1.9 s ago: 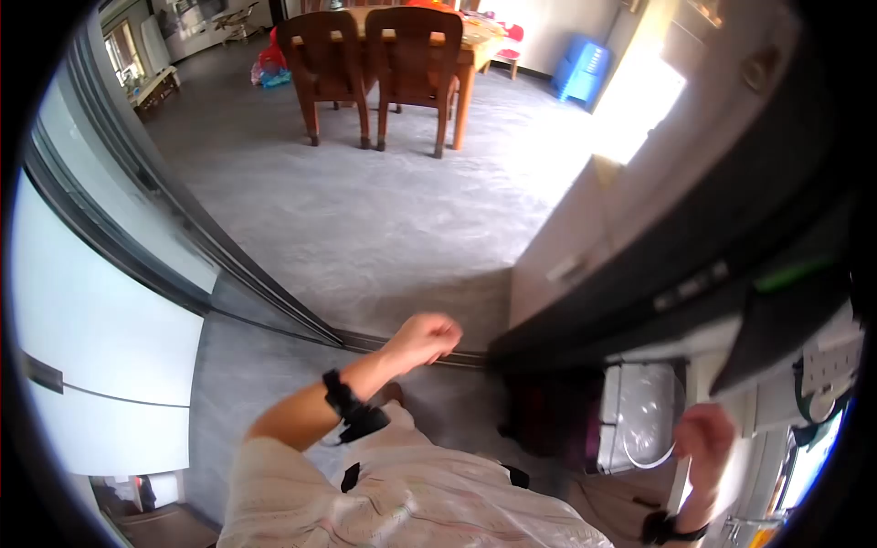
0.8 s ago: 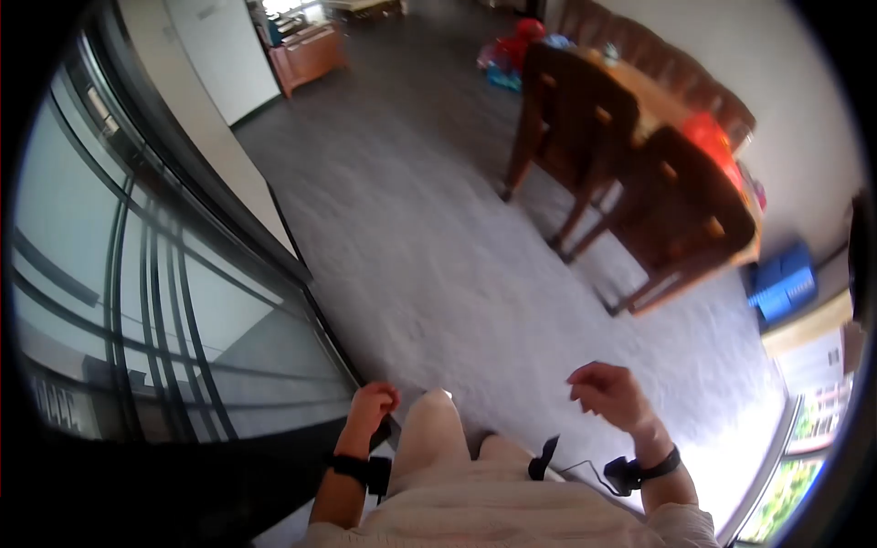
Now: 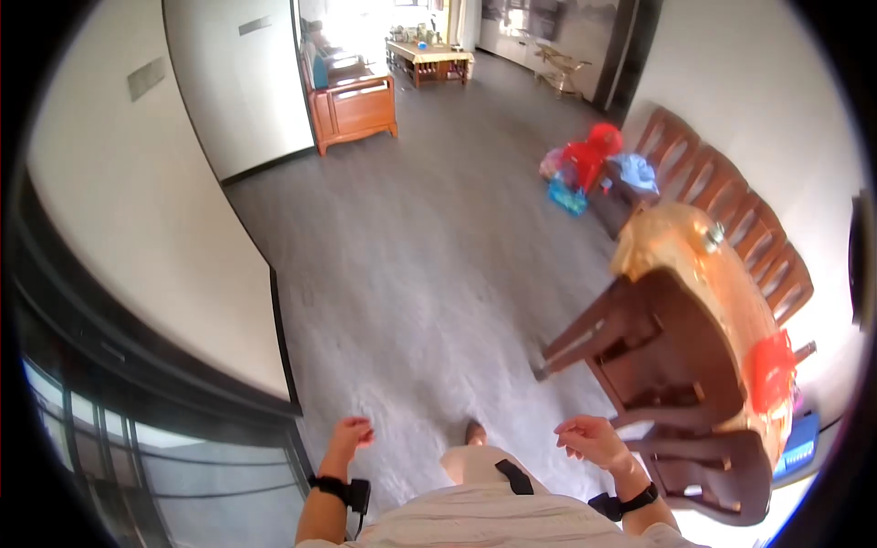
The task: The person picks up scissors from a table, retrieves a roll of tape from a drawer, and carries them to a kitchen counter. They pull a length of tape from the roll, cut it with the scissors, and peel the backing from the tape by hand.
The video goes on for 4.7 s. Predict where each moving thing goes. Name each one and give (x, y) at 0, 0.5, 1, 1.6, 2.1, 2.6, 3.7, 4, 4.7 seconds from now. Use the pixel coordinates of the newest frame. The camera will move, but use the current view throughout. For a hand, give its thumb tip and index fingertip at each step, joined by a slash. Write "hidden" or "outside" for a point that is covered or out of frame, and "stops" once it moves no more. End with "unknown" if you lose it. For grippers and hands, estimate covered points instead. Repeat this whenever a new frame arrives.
left hand: (367, 422)/(367, 418) (322, 383)/(318, 380) (366, 169)/(366, 169) (349, 168)/(349, 167) (402, 87)/(402, 89) (398, 92)/(397, 93) (394, 65)/(393, 66) (381, 58)/(381, 60) (372, 52)/(372, 54)
right hand: (563, 432)/(557, 431) (466, 212)/(462, 218) (469, 141)/(468, 145) (435, 77)/(434, 80) (457, 70)/(458, 73) (445, 49)/(445, 52) (431, 43)/(431, 44) (422, 43)/(422, 44) (402, 37)/(402, 38)

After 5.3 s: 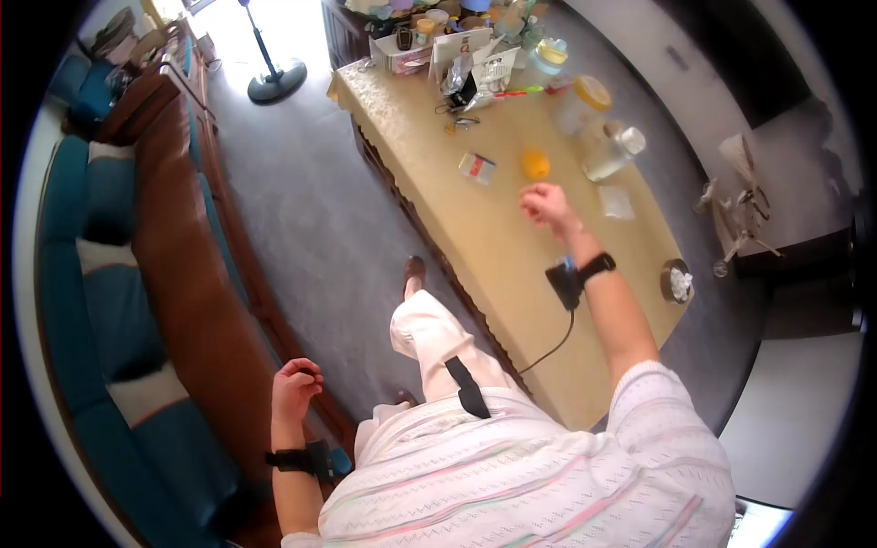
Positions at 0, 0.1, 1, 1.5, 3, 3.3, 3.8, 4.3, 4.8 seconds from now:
red-handled scissors: (508, 93) (508, 93) (507, 97) (491, 264) (550, 540) outside outside (651, 521) (686, 462)
small round brown snack: hidden hidden hidden (480, 93) (669, 326) (682, 399) (679, 514) (736, 488) hidden
left hand: (310, 371)/(310, 361) (312, 326)/(313, 319) outside (484, 103)/(489, 106) (666, 327)/(671, 326) (653, 425)/(653, 422) (681, 513)/(681, 512) (737, 485)/(736, 488) (765, 452)/(762, 456)
right hand: (523, 196)/(519, 193) (515, 139)/(511, 137) (507, 93)/(513, 89) (506, 266)/(503, 260) (555, 544)/(552, 535) outside outside (656, 519)/(651, 513) (689, 462)/(684, 457)

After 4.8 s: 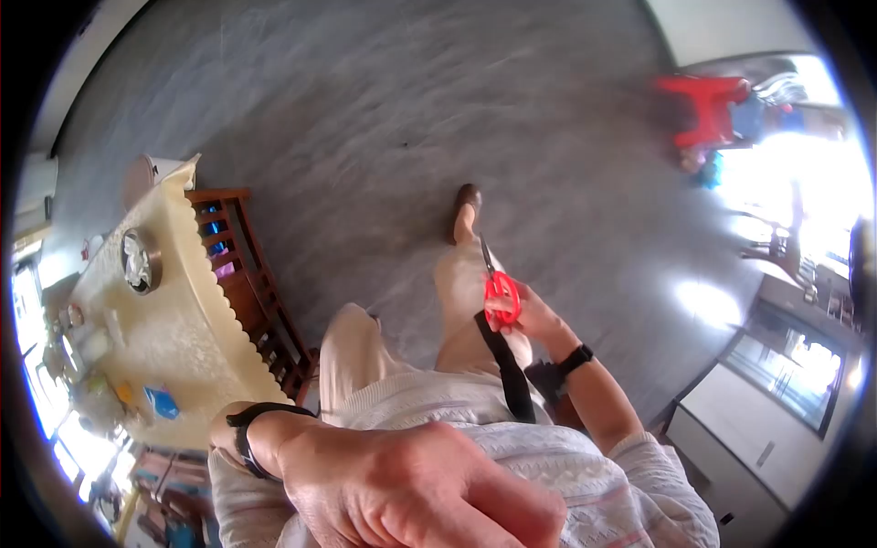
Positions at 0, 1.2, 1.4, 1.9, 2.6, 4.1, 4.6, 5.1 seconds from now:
red-handled scissors: (499, 288) (503, 195) (488, 195) (445, 181) (282, 133) (191, 142) (166, 110) (148, 68)
left hand: outside (402, 147)/(402, 145) (388, 153)/(389, 150) (222, 219)/(219, 216) (117, 288)/(123, 281) unknown
right hand: (492, 298)/(485, 275) (512, 193)/(491, 199) (494, 191)/(474, 202) (442, 187)/(436, 187) (268, 145)/(281, 138) (196, 150)/(197, 154) (168, 117)/(174, 119) (147, 76)/(154, 79)

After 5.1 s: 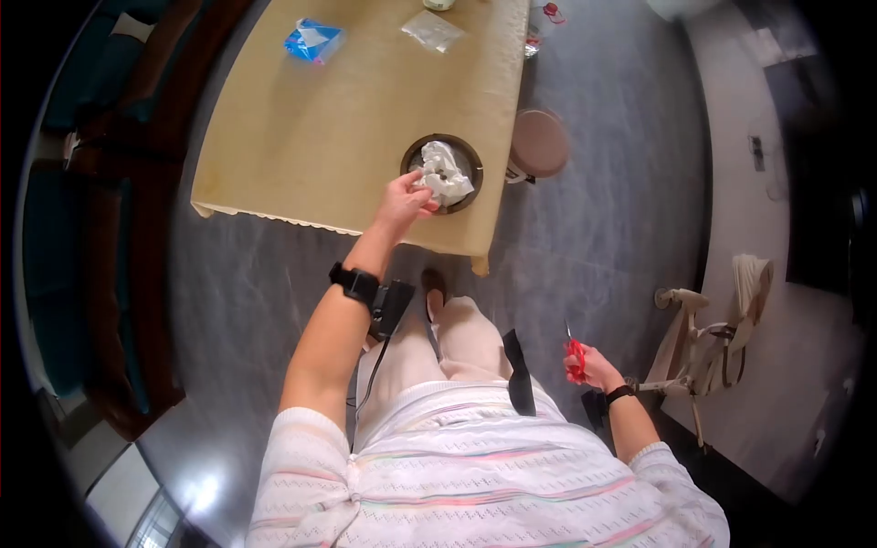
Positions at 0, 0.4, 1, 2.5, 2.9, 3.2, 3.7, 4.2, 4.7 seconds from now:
red-handled scissors: (574, 356) (522, 337) (262, 387) (132, 471) (114, 462) (101, 438) (72, 391) (61, 378) (49, 379)
left hand: (431, 187)/(426, 170) (303, 353)/(305, 369) (332, 467)/(343, 463) (195, 516)/(195, 515) (192, 514)/(192, 514) (150, 491)/(151, 491) (108, 455)/(110, 457) (95, 434)/(96, 435) (81, 417)/(81, 417)
right hand: (565, 358)/(564, 346) (513, 341)/(516, 334) (261, 396)/(264, 386) (130, 471)/(132, 470) (113, 462)/(115, 462) (100, 436)/(102, 437) (72, 391)/(73, 392) (61, 378)/(62, 378) (49, 382)/(50, 381)

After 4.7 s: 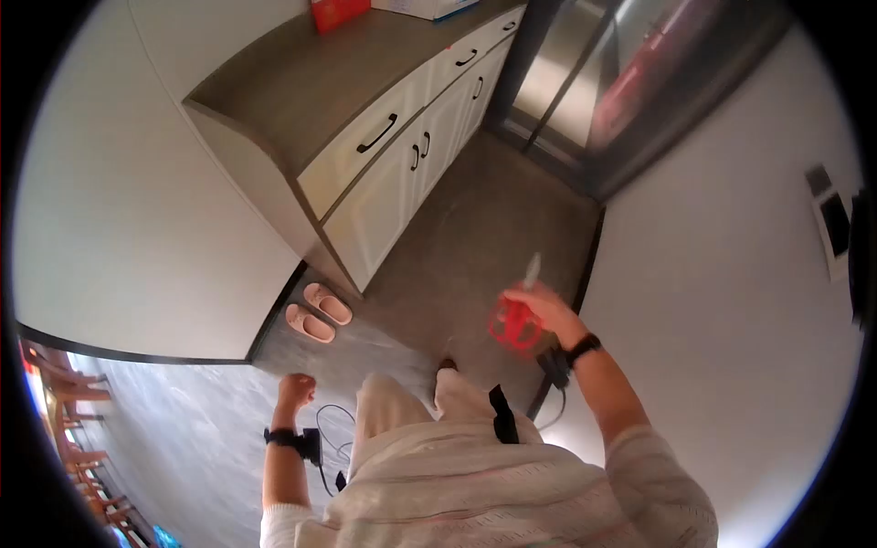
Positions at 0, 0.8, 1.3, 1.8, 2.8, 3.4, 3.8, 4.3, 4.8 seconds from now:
red-handled scissors: (518, 315) (380, 162) (453, 214) (459, 211) (477, 214) (479, 212) (472, 211) (452, 203) (402, 181)
roll of silver foil tape: hidden hidden hidden hidden (280, 157) (280, 166) (303, 124) (238, 228) (188, 392)
white-fronted drawer with black handle: (373, 137) (364, 137) (429, 188) (438, 192) (452, 203) (455, 201) (446, 197) (414, 181) (366, 177)
left hand: (311, 381)/(312, 388) (305, 366)/(307, 367) (274, 282)/(273, 278) (339, 200)/(332, 166) (296, 170)/(296, 161) (294, 164)/(287, 175) (290, 132)/(289, 129) (217, 255)/(221, 230) (183, 423)/(182, 395)
right hand: (508, 290)/(506, 294) (375, 129)/(372, 136) (438, 179)/(433, 187) (445, 182)/(440, 189) (463, 185)/(456, 192) (465, 189)/(456, 194) (461, 187)/(454, 193) (439, 173)/(432, 176) (398, 146)/(386, 153)

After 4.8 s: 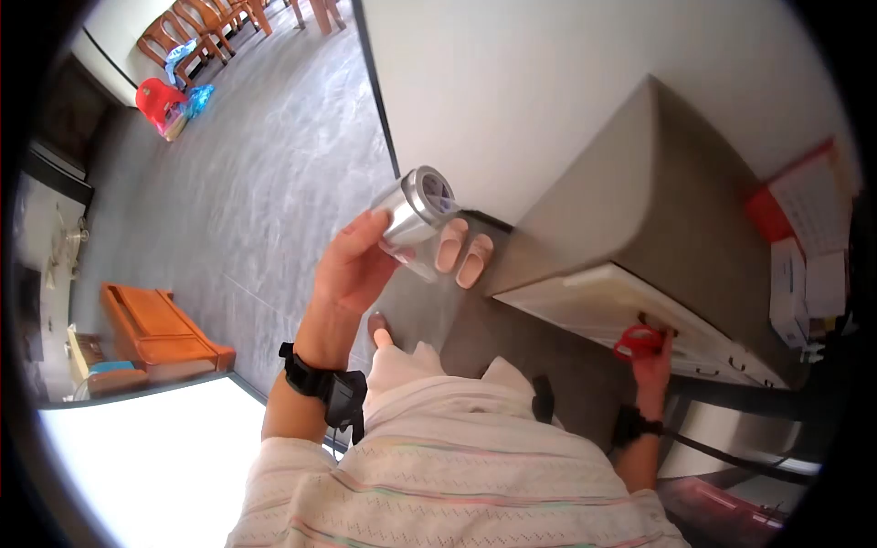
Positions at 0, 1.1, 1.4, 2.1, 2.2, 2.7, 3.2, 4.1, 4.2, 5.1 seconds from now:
red-handled scissors: (640, 342) (241, 47) (233, 33) outside outside outside outside outside outside outside
roll of silver foil tape: (415, 207) (196, 65) (209, 43) outside outside outside outside outside outside outside
left hand: (375, 209)/(406, 194) (189, 76)/(194, 71) (205, 49)/(208, 44) outside outside outside outside outside outside outside
right hand: (670, 332)/(662, 321) (234, 42)/(233, 53) (224, 33)/(228, 41) outside outside outside outside outside outside outside

